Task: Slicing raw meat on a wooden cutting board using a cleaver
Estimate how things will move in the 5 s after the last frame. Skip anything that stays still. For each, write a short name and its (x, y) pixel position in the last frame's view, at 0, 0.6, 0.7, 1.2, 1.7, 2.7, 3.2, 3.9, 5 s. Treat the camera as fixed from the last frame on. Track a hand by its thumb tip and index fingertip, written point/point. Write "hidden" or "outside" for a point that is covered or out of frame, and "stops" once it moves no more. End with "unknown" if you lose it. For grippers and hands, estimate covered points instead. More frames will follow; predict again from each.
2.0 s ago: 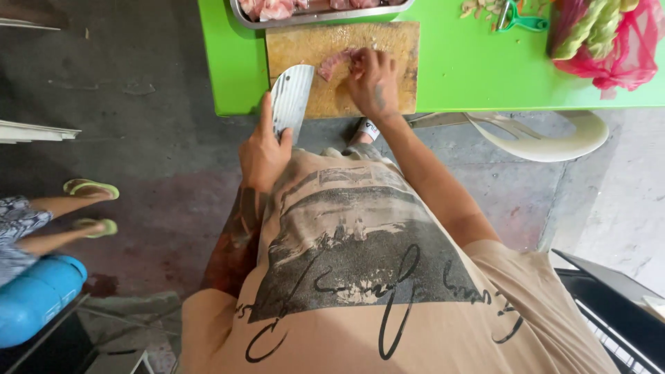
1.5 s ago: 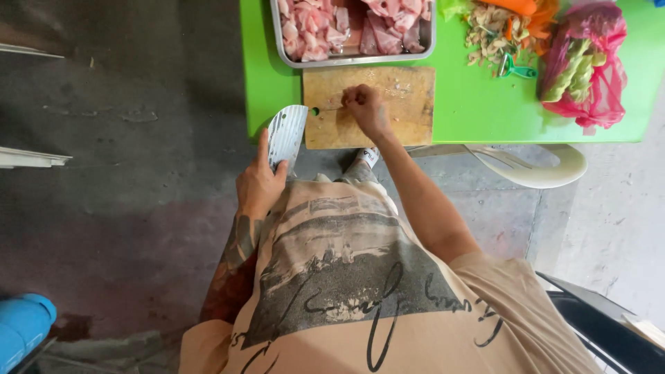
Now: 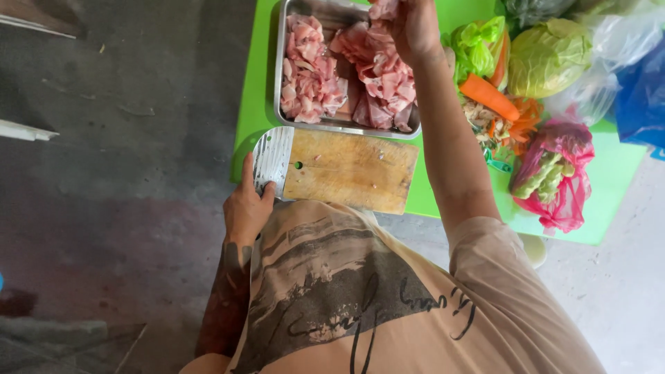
steel cleaver: (273, 158) (293, 160) (289, 164) (325, 177) (366, 161) (270, 181) (268, 180) (302, 169) (301, 169)
small raw meat piece: (384, 10) (354, 148) (346, 159) (346, 177) (353, 179) (328, 148) hidden hidden hidden
left hand: (272, 185)/(249, 155) (279, 186)/(271, 150) (274, 189)/(268, 153) (305, 192)/(308, 163) (343, 178)/(356, 159) (266, 208)/(249, 179) (262, 207)/(246, 176) (292, 191)/(285, 157) (290, 194)/(286, 158)
right hand: outside (350, 125)/(353, 138) (346, 143)/(344, 151) (348, 181)/(355, 176) (348, 177)/(351, 179) (322, 149)/(322, 153) (371, 92)/(377, 78) (381, 93)/(398, 76) (422, 70)/(425, 76)

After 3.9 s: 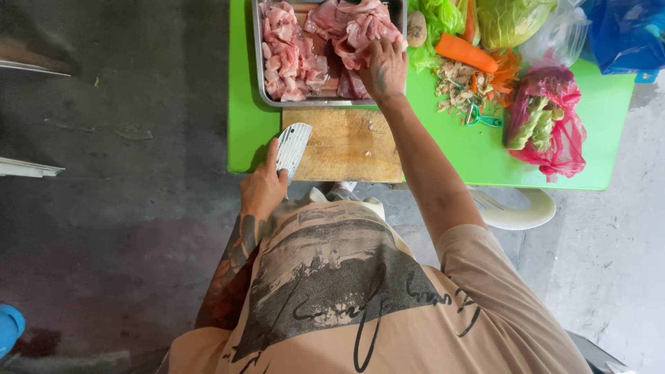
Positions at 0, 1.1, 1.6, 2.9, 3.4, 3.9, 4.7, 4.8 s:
steel cleaver: (292, 148) (291, 147) (289, 147) (330, 147) (340, 146) (344, 142) (327, 164) (325, 151)
left hand: (285, 171)/(273, 138) (284, 172)/(274, 138) (282, 171)/(274, 137) (319, 166)/(314, 134) (329, 165)/(326, 132) (332, 162)/(327, 129) (315, 182)/(312, 149) (316, 173)/(309, 141)
right hand: (358, 66)/(371, 46) (386, 23)/(391, 28) (400, 10)/(404, 11) (368, 142)/(368, 139) (361, 140)/(362, 137) stops

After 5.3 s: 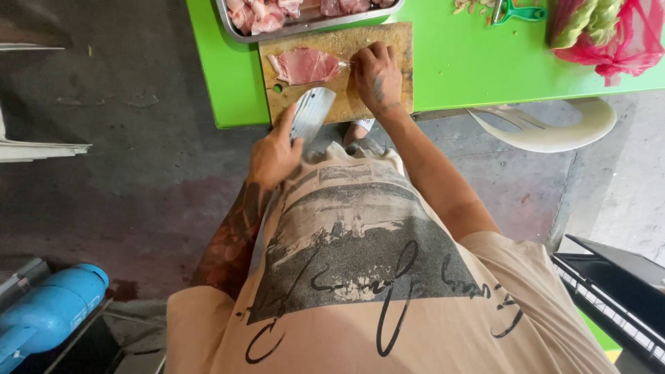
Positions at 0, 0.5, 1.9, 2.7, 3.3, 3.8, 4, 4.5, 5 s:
steel cleaver: (312, 113) (306, 78) (291, 82) (294, 80) (298, 76) (280, 92) (282, 82) (285, 72) (289, 87)
flat raw meat slice: (306, 65) (325, 73) (315, 75) (316, 78) (318, 78) (308, 68) (306, 74) stops
left hand: (300, 134)/(290, 99) (303, 103)/(283, 66) (289, 110)/(266, 75) (292, 108)/(267, 74) (296, 106)/(272, 70) (281, 122)/(254, 91) (281, 110)/(256, 75) (286, 103)/(258, 68) (290, 111)/(261, 78)
right hand: (354, 61)/(357, 62) (328, 66)/(329, 65) (319, 71)/(318, 69) (320, 70)/(318, 72) (320, 69)/(319, 69) (323, 67)/(322, 62) (310, 65)/(309, 65) stops

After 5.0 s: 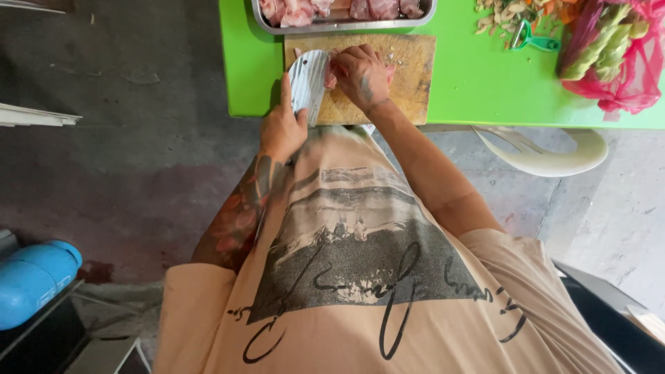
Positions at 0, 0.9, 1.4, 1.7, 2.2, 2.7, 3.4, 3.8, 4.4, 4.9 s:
steel cleaver: (309, 83) (295, 85) (302, 68) (304, 70) (311, 69) (290, 102) (314, 82) (285, 98) stops
flat raw meat slice: (331, 75) (326, 67) (324, 76) (325, 76) (328, 76) (329, 62) (334, 63) (351, 60) (337, 41) hidden
left hand: (306, 107)/(283, 71) (291, 112)/(270, 75) (295, 98)/(274, 60) (299, 100)/(278, 63) (305, 100)/(284, 63) (286, 132)/(266, 95) (306, 111)/(296, 74) (281, 128)/(261, 94) (281, 132)/(264, 94) (281, 125)/(267, 87)
right hand: (334, 65)/(334, 61) (337, 68)/(336, 61) (326, 71)/(327, 65) (331, 75)/(328, 66) (333, 73)/(331, 68) (345, 65)/(349, 61) (337, 63)/(338, 56) (347, 78)/(366, 53) (333, 37)/(340, 44) (266, 1)/outside

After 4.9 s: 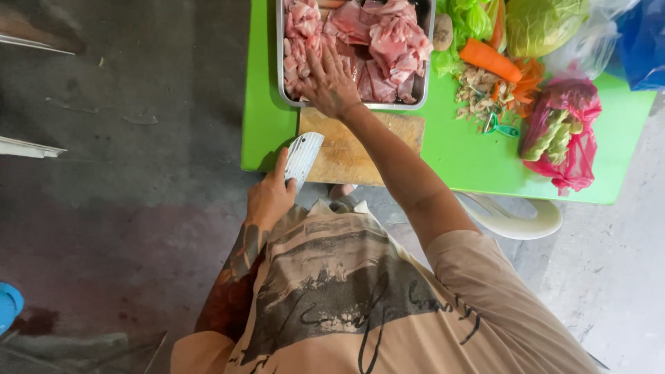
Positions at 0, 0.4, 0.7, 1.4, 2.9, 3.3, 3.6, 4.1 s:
steel cleaver: (302, 158) (303, 154) (304, 153) (306, 156) (305, 159) (298, 157) (277, 157) (302, 160)
long raw meat strip: hidden hidden hidden outside (412, 132) (373, 116) (327, 127) (332, 134)
fatty raw meat piece: hidden hidden hidden hidden (422, 181) (422, 181) (422, 181) (399, 148)
left hand: (293, 181)/(284, 148) (294, 177)/(284, 145) (295, 176)/(284, 143) (297, 177)/(285, 144) (298, 180)/(284, 148) (291, 181)/(275, 151) (277, 184)/(254, 158) (294, 186)/(280, 155)
right hand: (294, 82)/(308, 43) (379, 8)/outside outside outside (422, 125)/(413, 119) (372, 127)/(374, 115) (364, 137)/(346, 130) (375, 144)/(385, 145)

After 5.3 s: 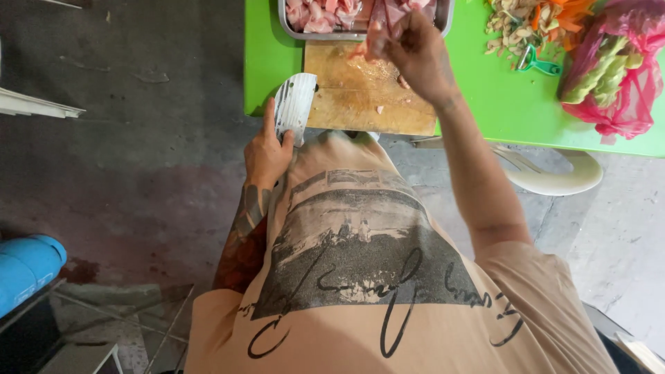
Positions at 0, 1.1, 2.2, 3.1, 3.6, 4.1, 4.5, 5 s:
steel cleaver: (295, 104) (342, 89) (344, 91) (341, 93) (354, 75) (349, 85) (353, 87) (351, 94)
long raw meat strip: (378, 37) (347, 39) stops
left hand: (290, 134)/(271, 100) (333, 117)/(326, 75) (339, 120)/(326, 75) (337, 123)/(325, 80) (344, 107)/(334, 65) (341, 113)/(330, 73) (344, 115)/(335, 73) (343, 118)/(333, 79)
right hand: (386, 43)/(396, 43) (362, 96)/(365, 88) (362, 96)/(365, 89) (360, 95)/(363, 90) (361, 96)/(365, 92) (366, 91)/(368, 92) stops

